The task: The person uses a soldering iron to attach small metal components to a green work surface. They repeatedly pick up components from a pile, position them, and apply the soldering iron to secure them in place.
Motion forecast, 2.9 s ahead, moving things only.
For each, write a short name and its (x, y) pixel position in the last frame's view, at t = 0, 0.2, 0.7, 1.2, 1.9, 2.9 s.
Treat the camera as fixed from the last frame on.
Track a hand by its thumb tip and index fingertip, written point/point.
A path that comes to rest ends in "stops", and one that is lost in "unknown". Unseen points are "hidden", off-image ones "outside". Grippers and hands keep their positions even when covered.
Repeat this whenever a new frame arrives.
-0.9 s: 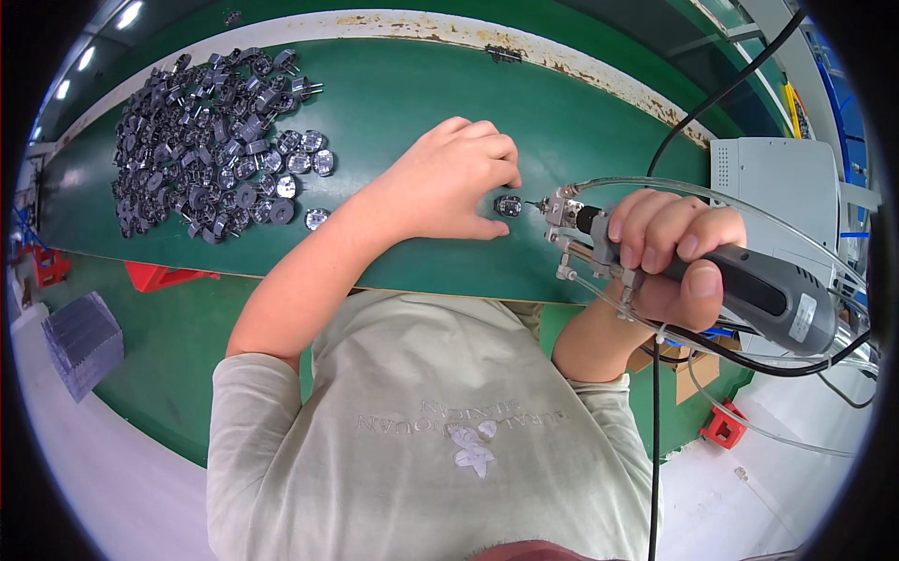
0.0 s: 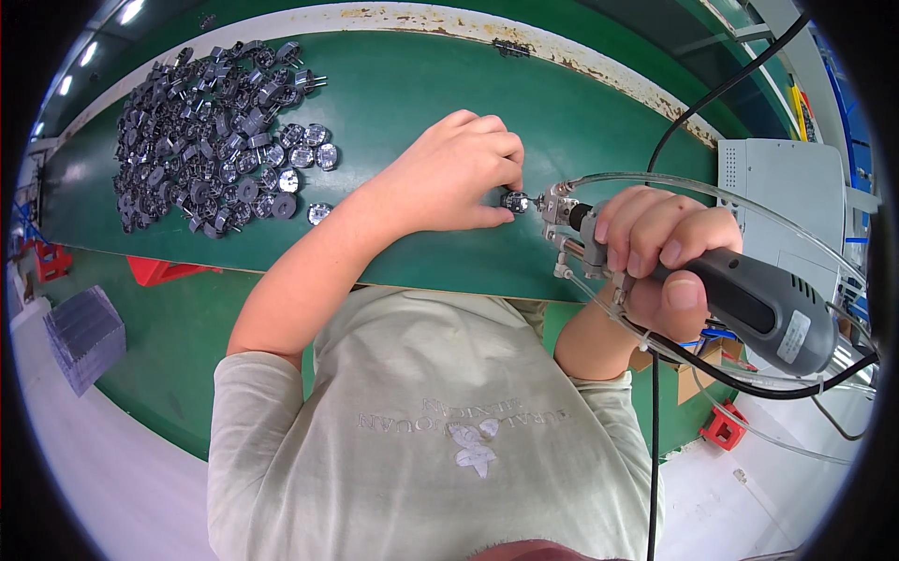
gray and black electric screwdriver with screw feeder: (705, 275) (697, 271) (751, 296) (757, 260) (726, 273) (692, 281)
left hand: (502, 214)/(505, 189) (502, 214)/(504, 191) (508, 211)/(513, 182) (553, 211)/(554, 186) (514, 218)/(541, 167) (497, 211)/(511, 192)
right hand: (659, 290)/(678, 251) (661, 271)/(660, 244) (801, 355)/(780, 298) (838, 341)/(809, 287) (789, 338)/(767, 276) (657, 306)/(660, 261)

